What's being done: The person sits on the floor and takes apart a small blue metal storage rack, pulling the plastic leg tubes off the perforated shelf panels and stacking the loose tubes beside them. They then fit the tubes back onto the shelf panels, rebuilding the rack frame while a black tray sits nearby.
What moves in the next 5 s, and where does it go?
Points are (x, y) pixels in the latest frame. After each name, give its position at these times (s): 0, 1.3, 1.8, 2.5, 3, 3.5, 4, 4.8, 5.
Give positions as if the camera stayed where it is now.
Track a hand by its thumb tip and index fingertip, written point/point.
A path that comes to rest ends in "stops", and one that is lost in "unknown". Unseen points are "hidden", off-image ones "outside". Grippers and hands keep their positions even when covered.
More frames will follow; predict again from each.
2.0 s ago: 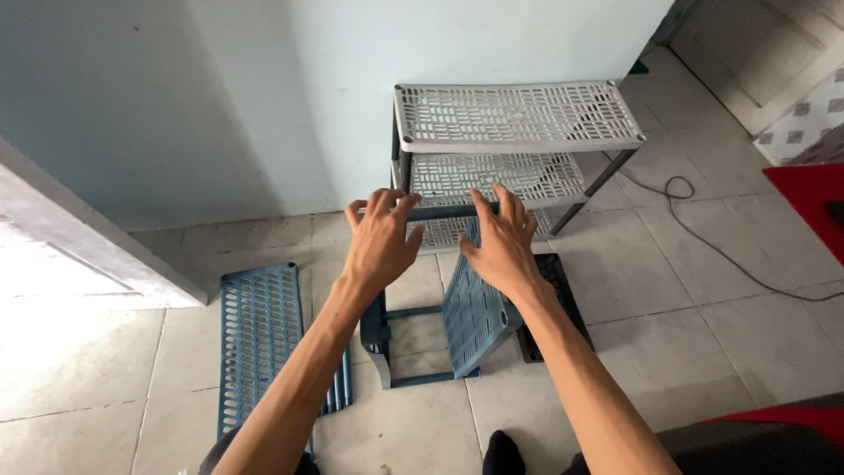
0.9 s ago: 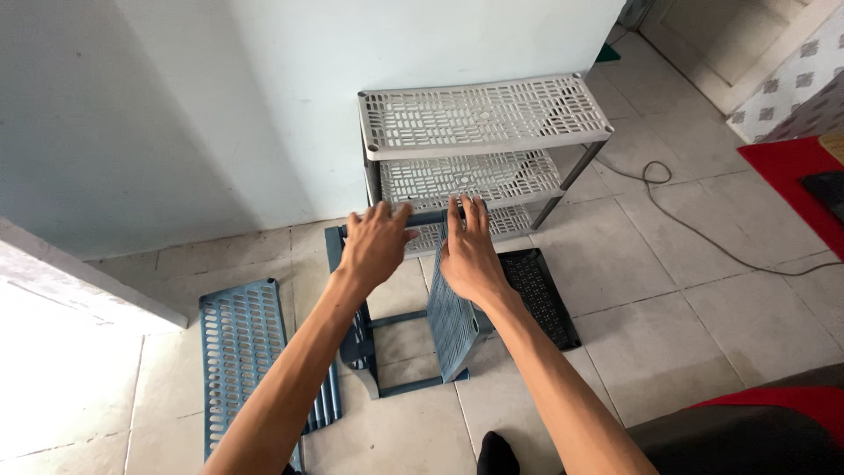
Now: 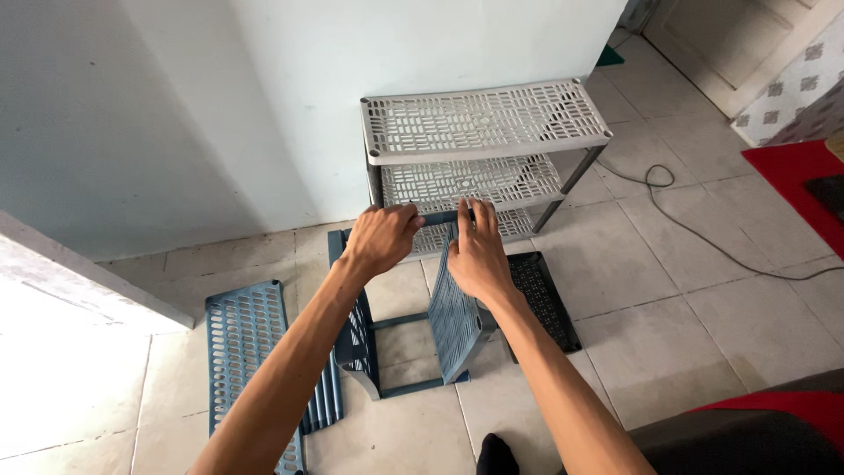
blue plastic rack frame: (411, 306) (406, 320) (407, 329) (407, 329) (407, 329) (407, 329) (410, 312) (418, 263) (419, 257)
blue plastic leg tube: (425, 218) (415, 216) (376, 201) (282, 325) (396, 443) (435, 348) (451, 330) (450, 291) (450, 287)
blue plastic leg tube: (401, 319) (401, 319) (401, 319) (401, 319) (401, 319) (401, 319) (402, 328) (406, 295) (405, 290)
left hand: (421, 218)/(407, 229) (370, 225)/(358, 190) (294, 248)/(294, 226) (213, 309)/(243, 294) (298, 340)/(299, 319) (356, 383)/(341, 327) (381, 371)/(344, 328) (384, 317)/(363, 276) (386, 313)/(360, 273)
right hand: (456, 244)/(466, 200) (442, 227)/(453, 218) (413, 225)/(400, 233) (281, 377)/(282, 382) (420, 448)/(424, 448) (436, 373)/(456, 378) (449, 353)/(474, 343) (450, 311)/(463, 304) (450, 307)/(462, 302)

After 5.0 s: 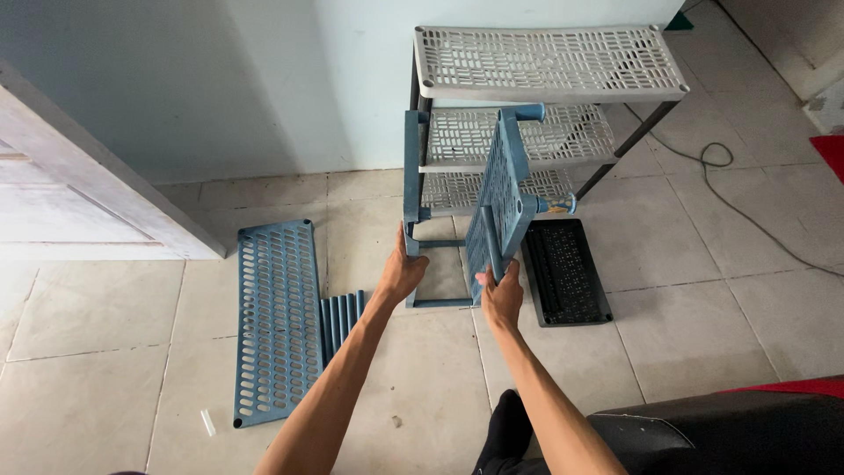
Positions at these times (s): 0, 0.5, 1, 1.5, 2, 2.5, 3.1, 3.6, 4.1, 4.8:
blue plastic leg tube: (492, 243) (466, 277) (393, 326) (368, 314) stops
left hand: (422, 261)/(400, 217) (374, 285)/(360, 250) (316, 308)/(305, 280) (312, 317)/(302, 297) (315, 322)/(307, 305) (313, 320)/(307, 303) (326, 301)/(317, 280) (375, 302)/(369, 268) (425, 293)/(396, 254) (421, 278)/(412, 267)
right hand: (489, 263)/(502, 260) (463, 302)/(475, 307) (394, 343)/(398, 352) (366, 329)/(372, 335) (369, 335)/(378, 333) (373, 330)/(382, 333) (368, 312)/(379, 303) (412, 311)/(417, 302) (489, 290)/(527, 276) (495, 273)/(503, 273)

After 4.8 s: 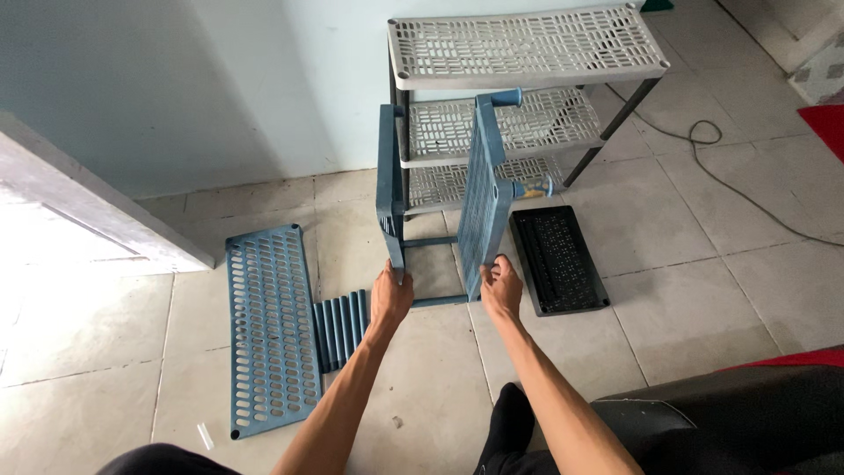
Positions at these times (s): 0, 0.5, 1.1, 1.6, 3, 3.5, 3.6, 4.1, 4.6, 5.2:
blue plastic rack frame: (442, 202) (434, 235) (430, 290) (426, 296) (423, 299) (422, 303) (421, 299) (429, 308) (428, 302) (435, 264)
blue plastic leg tube: (430, 241) (428, 301) (421, 387) (426, 398) (426, 404) (421, 410) (422, 408) (432, 400) (432, 383) (443, 334)
left hand: (405, 274)/(397, 264) (388, 280)/(375, 269) (385, 284)/(371, 276) (387, 284)/(370, 272) (386, 348)/(367, 316) (377, 342)/(367, 324) (374, 331)/(364, 310) (372, 290)/(374, 268) (359, 241)/(360, 233) (376, 281)/(339, 231)
right hand: (482, 265)/(490, 265) (478, 285)/(490, 286) (475, 296)/(483, 297) (469, 287)/(475, 283) (452, 337)/(479, 298) (467, 334)/(481, 288) (468, 323)/(480, 280) (464, 284)/(477, 270) (467, 275)/(465, 255) (478, 216)/(501, 164)

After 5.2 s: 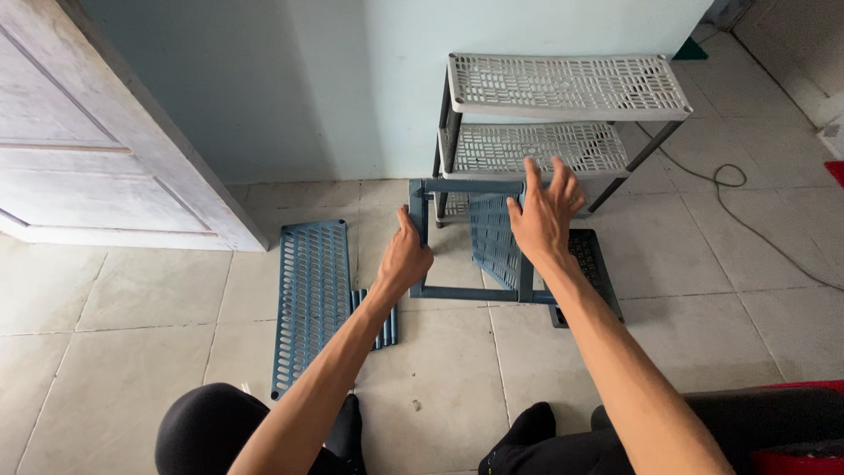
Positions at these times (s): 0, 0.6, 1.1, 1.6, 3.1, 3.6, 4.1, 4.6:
blue plastic rack frame: (468, 240) (472, 210) (467, 203) (461, 216) (462, 206) stops
blue plastic leg tube: (470, 294) (473, 254) (469, 224) stops
left hand: (420, 248)/(396, 206) (429, 205)/(398, 169) (436, 207)/(404, 164) (422, 204)/(398, 169) (414, 189)/(399, 162) (417, 189)/(402, 156) stops
right hand: (507, 202)/(529, 162) (521, 217)/(550, 170) (521, 198)/(539, 160) (514, 186)/(521, 161) (420, 229)/(431, 212) (431, 223)/(439, 215) stops

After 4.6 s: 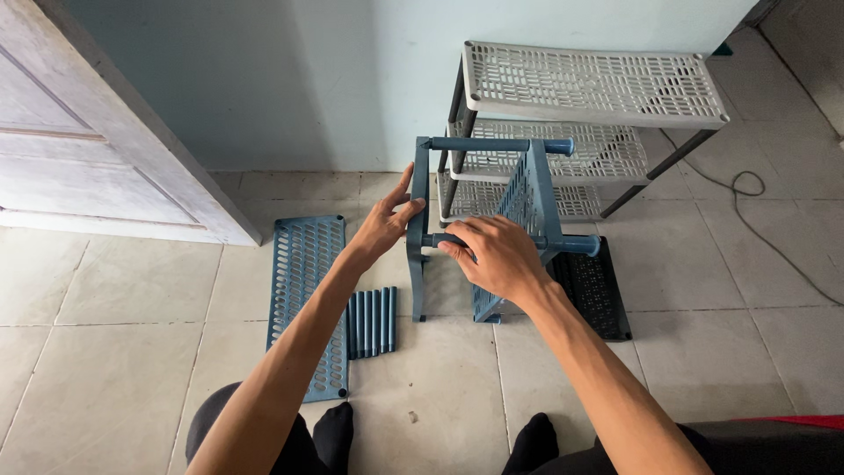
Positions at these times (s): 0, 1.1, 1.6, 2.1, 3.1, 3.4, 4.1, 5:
blue plastic leg tube: (484, 241) (487, 234) (481, 234) (467, 235) (488, 230) (487, 228) (504, 219) (503, 200)
left hand: (423, 200)/(409, 162) (425, 205)/(410, 171) (425, 204)/(406, 178) (418, 202)/(398, 176) (496, 241)/(490, 221) (492, 233)/(486, 223) (496, 229)/(496, 208) (433, 215)/(461, 161)
right hand: (442, 247)/(450, 234) (456, 239)/(463, 225) (467, 242)/(469, 218) (485, 249)/(484, 215) (519, 252)/(552, 193) (522, 248)/(551, 191) (518, 247)/(554, 189) (526, 224)/(536, 208)

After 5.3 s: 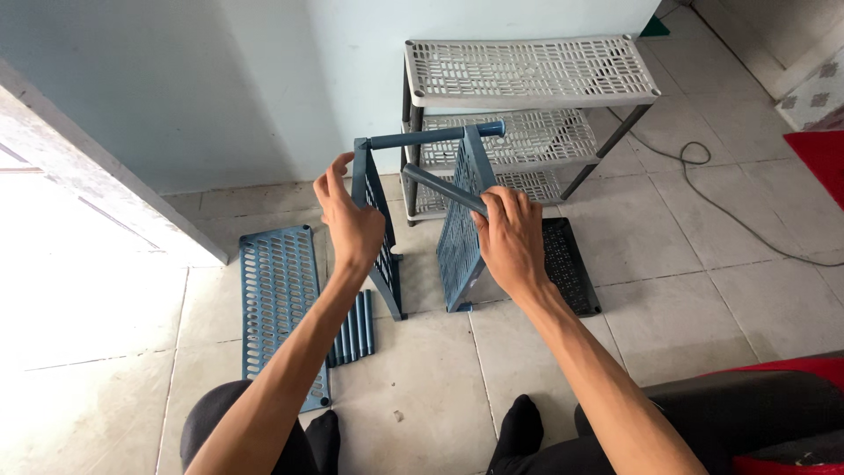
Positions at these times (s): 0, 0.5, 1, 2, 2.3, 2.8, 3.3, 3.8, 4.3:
blue plastic rack frame: (425, 222) (434, 215) (439, 210) (440, 198) (438, 200) (436, 198) (444, 195) stops
blue plastic leg tube: (451, 193) (459, 189) (467, 179) (469, 165) (466, 167) (460, 165) (433, 163) (331, 231) (340, 275)
left hand: (363, 217)/(350, 156) (387, 208)/(363, 162) (392, 193)/(373, 148) (396, 174)/(381, 140) (399, 176)/(377, 146) (398, 185)/(370, 153) (343, 181)/(338, 162) (270, 231)/(280, 213) (279, 263)/(288, 254)
right hand: (471, 216)/(481, 200) (485, 211)/(489, 192) (492, 203)/(494, 184) (487, 183)/(493, 168) (480, 188)/(490, 174) (478, 190)/(488, 177) (458, 196)/(463, 187) (359, 260)/(358, 255) (349, 300)/(349, 301)

